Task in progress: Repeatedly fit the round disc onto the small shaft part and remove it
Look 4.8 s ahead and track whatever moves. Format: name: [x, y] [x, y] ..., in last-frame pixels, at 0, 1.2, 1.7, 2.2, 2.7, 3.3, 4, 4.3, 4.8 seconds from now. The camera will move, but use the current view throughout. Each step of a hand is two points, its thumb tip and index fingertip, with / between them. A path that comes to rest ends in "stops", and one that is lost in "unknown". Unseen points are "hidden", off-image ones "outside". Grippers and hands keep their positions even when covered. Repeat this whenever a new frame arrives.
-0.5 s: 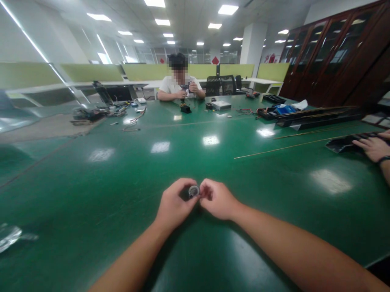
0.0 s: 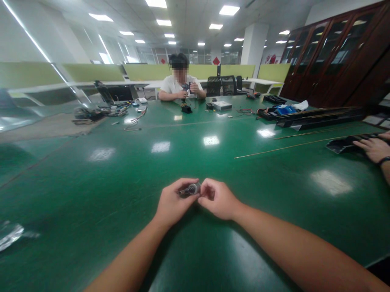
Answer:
right hand: [200, 201]/[203, 197] [199, 202]/[201, 197] [199, 202]/[200, 197] [199, 202]/[200, 197] [199, 202]/[200, 197] [203, 194]/[204, 188] [205, 192]/[203, 182] [204, 193]/[203, 182] [202, 193]/[200, 183]

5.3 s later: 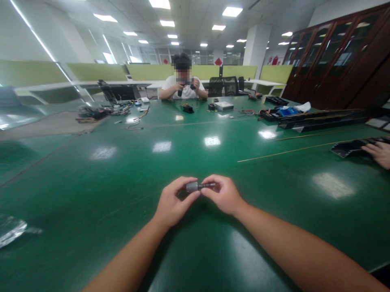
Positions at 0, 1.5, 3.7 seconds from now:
small metal shaft part with round collar: [195, 187] [188, 183] hidden
left hand: [199, 193]/[197, 182] [192, 187]/[189, 178] [180, 205]/[187, 192]

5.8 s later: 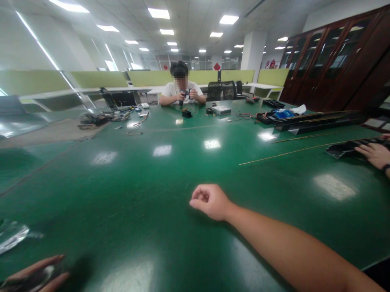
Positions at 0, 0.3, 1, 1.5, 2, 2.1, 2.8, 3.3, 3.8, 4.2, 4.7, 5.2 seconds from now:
small metal shaft part with round collar: hidden [174, 198] [190, 194] [186, 192] [187, 188] [187, 187] [186, 191] [189, 191] [188, 190] [186, 189] [183, 188] [174, 184]
right hand: [190, 204]/[193, 202] [191, 205]/[202, 205] [192, 207]/[202, 203] [193, 201]/[197, 195] [194, 201]/[190, 187] [193, 201]/[190, 187] [195, 198]/[195, 187] [195, 197]/[194, 189] [194, 194]/[195, 190] [195, 192]/[197, 189] [197, 189]/[198, 188] [214, 169]/[210, 178]

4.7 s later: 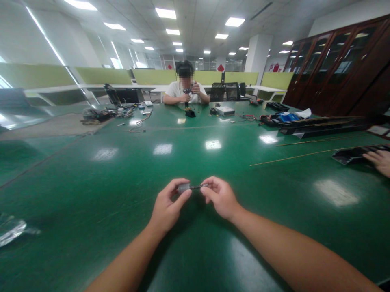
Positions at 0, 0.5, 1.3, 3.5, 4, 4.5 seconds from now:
small metal shaft part with round collar: [187, 188] [178, 183] hidden hidden hidden [139, 201]
left hand: [190, 191]/[188, 184] [183, 184]/[172, 184] unknown
right hand: [201, 190]/[202, 188] [219, 170]/[214, 178] [215, 172]/[212, 182] [188, 216]/[193, 216] [188, 217]/[193, 217] [196, 199]/[199, 192]

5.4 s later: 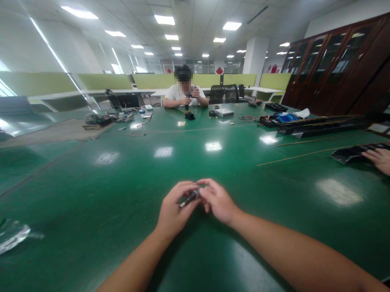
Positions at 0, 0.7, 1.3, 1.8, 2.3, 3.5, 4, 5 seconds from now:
small metal shaft part with round collar: [191, 197] [195, 193] [196, 191] [196, 189] [198, 190] [194, 186] [187, 183] [109, 226]
left hand: [199, 197]/[199, 190] [198, 197]/[197, 189] [199, 195]/[197, 181] [197, 194]/[198, 185] [198, 195]/[200, 185] [195, 191]/[195, 181] [191, 185]/[188, 179] [129, 220]/[115, 206]
right hand: [200, 190]/[198, 186] [203, 199]/[202, 191] [205, 195]/[206, 189] [202, 195]/[204, 187] [202, 194]/[204, 191] [208, 184]/[209, 187] [219, 174]/[216, 187] [213, 176]/[211, 189]

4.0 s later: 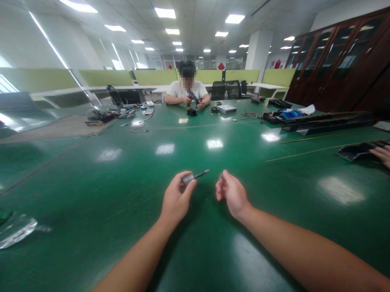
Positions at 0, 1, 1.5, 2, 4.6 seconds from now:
small metal shaft part with round collar: [190, 178] [113, 221] hidden hidden [153, 189]
left hand: [194, 180]/[191, 174] [133, 214]/[118, 201] unknown
right hand: [223, 170]/[220, 183] [217, 172]/[215, 184] [217, 173]/[215, 185] [205, 185]/[208, 189] [203, 196]/[208, 191]

